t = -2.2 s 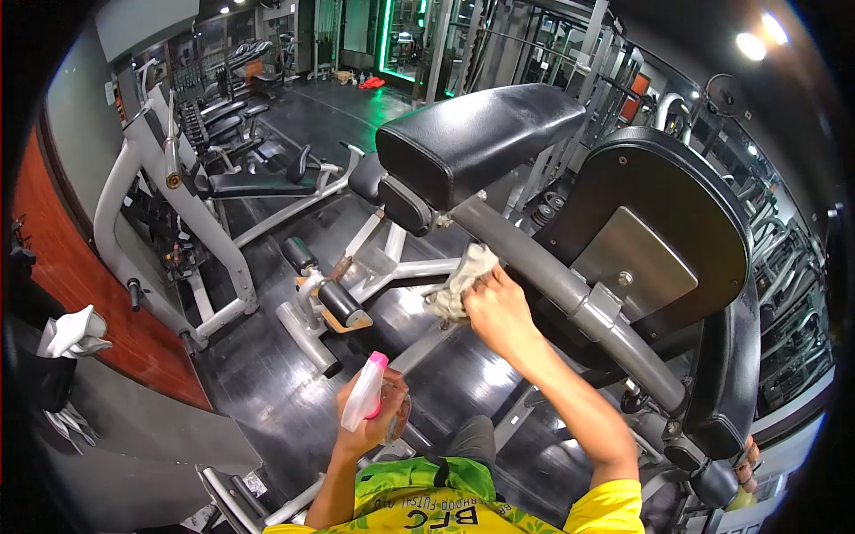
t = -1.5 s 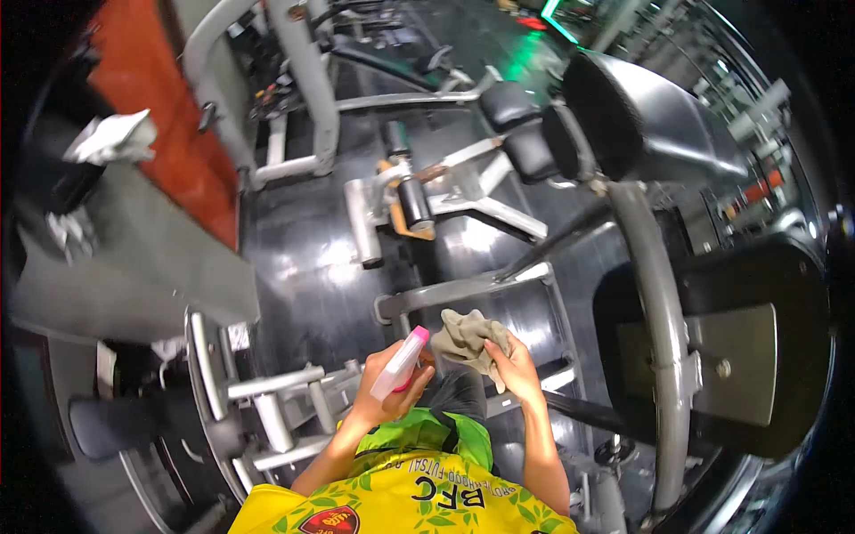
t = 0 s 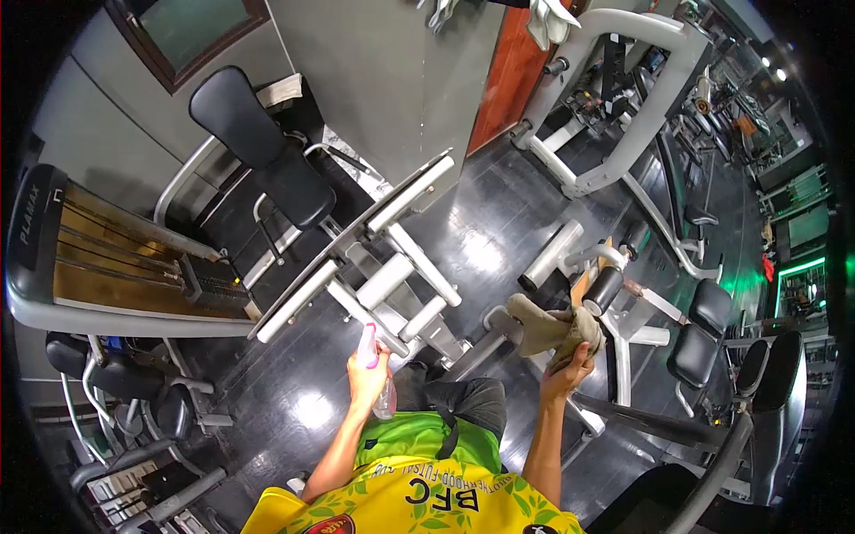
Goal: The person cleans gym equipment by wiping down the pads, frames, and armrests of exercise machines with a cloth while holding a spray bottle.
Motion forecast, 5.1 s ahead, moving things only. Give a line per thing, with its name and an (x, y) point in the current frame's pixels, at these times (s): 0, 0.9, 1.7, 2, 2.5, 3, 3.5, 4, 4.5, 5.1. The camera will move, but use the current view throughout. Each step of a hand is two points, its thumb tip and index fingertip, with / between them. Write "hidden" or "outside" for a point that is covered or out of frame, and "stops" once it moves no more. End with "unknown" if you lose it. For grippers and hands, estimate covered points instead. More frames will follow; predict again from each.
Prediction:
beige cleaning cloth: (550, 328) (409, 296) (366, 287) (439, 243) (439, 299) (399, 257) (409, 284) (388, 271) (368, 295) (362, 314)
clear spray bottle with pink nozzle: (374, 370) (349, 365) (316, 375) (310, 375) (340, 368) (331, 362) (314, 362) (316, 365) (316, 366) (329, 358)
left hand: (385, 352)/(384, 350) (363, 354)/(360, 349) (331, 372)/(331, 366) (325, 375)/(325, 370) (355, 372)/(356, 364) (346, 364)/(346, 356) (328, 359)/(328, 351) (329, 363)/(329, 356) (329, 365)/(329, 357) (345, 359)/(344, 350)
right hand: (585, 345)/(574, 330) (390, 307)/(398, 292) (354, 295)/(357, 291) (428, 255)/(431, 241) (444, 308)/(449, 297) (394, 280)/(391, 266) (407, 289)/(410, 282) (381, 286)/(404, 264) (371, 317)/(374, 293) (363, 339)/(366, 317)

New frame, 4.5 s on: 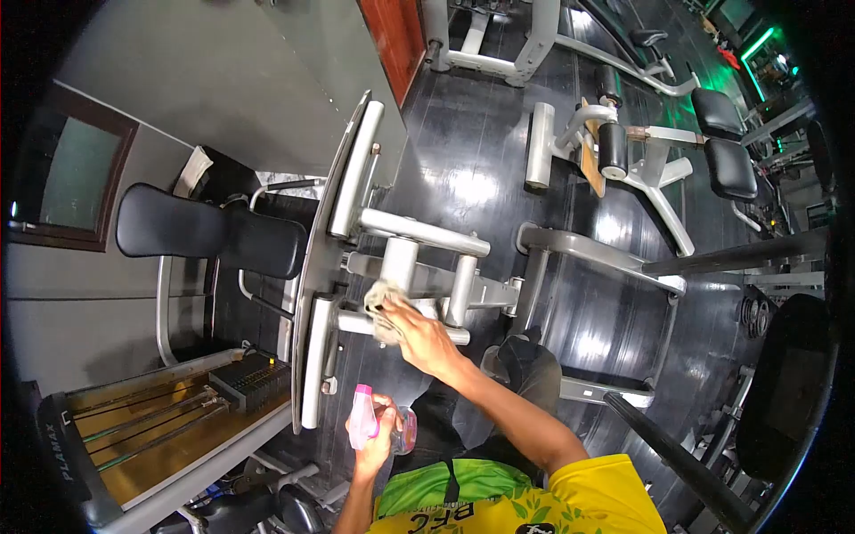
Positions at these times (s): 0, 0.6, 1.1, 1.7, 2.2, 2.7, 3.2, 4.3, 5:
beige cleaning cloth: (385, 307) (392, 330) (388, 298) (392, 296) (431, 269) (393, 314) (431, 338) (414, 196) (501, 261)
clear spray bottle with pink nozzle: (378, 421) (385, 409) (388, 413) (381, 418) (382, 421) (379, 429) (386, 422) (394, 393) (430, 375)
left hand: (392, 409)/(386, 402) (403, 399)/(395, 388) (406, 401)/(402, 392) (398, 408)/(394, 400) (399, 410)/(395, 403) (395, 418)/(391, 410) (401, 412)/(397, 405) (413, 388)/(409, 377) (453, 374)/(448, 364)
right hand: (403, 327)/(389, 301) (411, 355)/(399, 331) (399, 335)/(381, 311) (410, 329)/(400, 302) (426, 289)/(436, 270) (401, 351)/(391, 325) (442, 372)/(435, 357) (420, 237)/(410, 210) (516, 283)/(511, 259)

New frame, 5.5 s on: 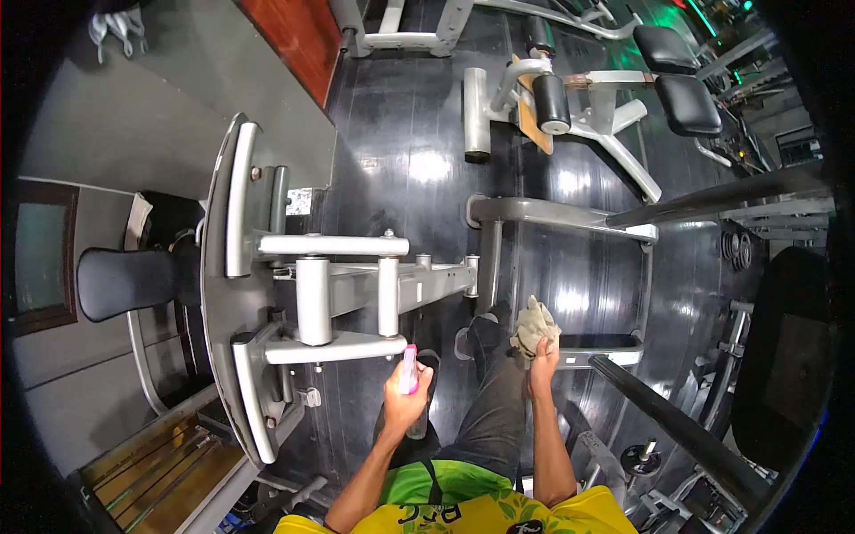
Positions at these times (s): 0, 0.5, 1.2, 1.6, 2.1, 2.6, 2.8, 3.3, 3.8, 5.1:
beige cleaning cloth: (534, 327) (541, 323) (410, 291) (442, 274) (456, 288) (426, 316) (426, 296) (411, 269) (460, 262) (451, 303)
clear spray bottle with pink nozzle: (412, 382) (440, 375) (410, 393) (393, 390) (393, 396) (387, 393) (385, 387) (407, 370) (406, 362) (408, 354)
left hand: (432, 371)/(425, 370) (457, 364)/(450, 366) (427, 384)/(423, 376) (414, 385)/(409, 375) (414, 387)/(408, 376) (411, 384)/(407, 374) (407, 378)/(404, 368) (429, 368)/(428, 354) (429, 361)/(430, 351) (426, 357)/(423, 345)
right hand: (543, 335)/(541, 325) (551, 332)/(550, 323) (421, 319)/(415, 304) (440, 302)/(439, 285) (444, 301)/(446, 296) (425, 311)/(418, 308) (413, 327)/(418, 307) (422, 290)/(407, 271) (463, 275)/(458, 260) (451, 295)/(447, 289)

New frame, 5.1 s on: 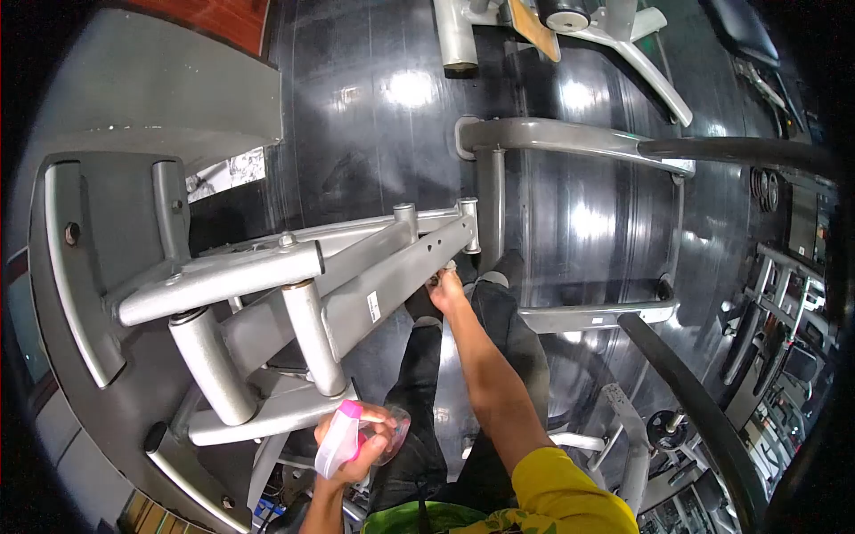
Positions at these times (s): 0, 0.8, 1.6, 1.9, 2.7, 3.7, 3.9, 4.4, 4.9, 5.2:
beige cleaning cloth: (442, 274) (379, 356) (329, 395) (282, 335) (222, 332) outside outside outside outside outside
clear spray bottle with pink nozzle: (357, 437) (307, 507) (294, 518) (288, 529) (268, 529) outside outside outside outside outside
left hand: (385, 439)/(380, 415) (336, 511)/(330, 489) (312, 517)/(311, 502) (306, 530)/(305, 515) (280, 527)/(278, 519) outside outside outside outside outside
right hand: (441, 263)/(435, 255) (387, 372)/(390, 349) (364, 437)/(327, 422) (297, 378)/(277, 337) (242, 376)/(225, 339) outside outside outside outside outside

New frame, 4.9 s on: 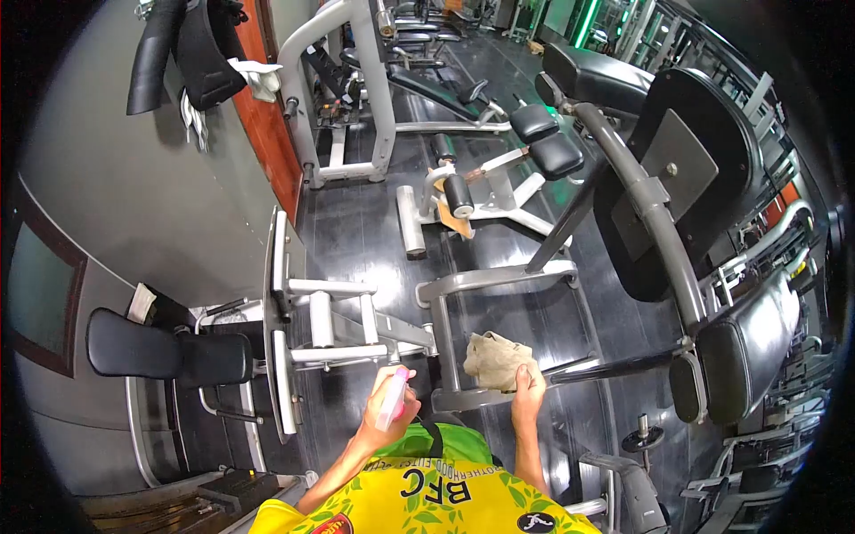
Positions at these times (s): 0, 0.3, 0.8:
beige cleaning cloth: (497, 360) (517, 392) (547, 479)
clear spray bottle with pink nozzle: (393, 399) (419, 428) (463, 506)
left hand: (415, 404)/(411, 385) (433, 442)/(438, 419) (478, 514)/(486, 497)
right hand: (520, 367)/(514, 360) (541, 399)/(531, 393) (565, 490)/(559, 481)

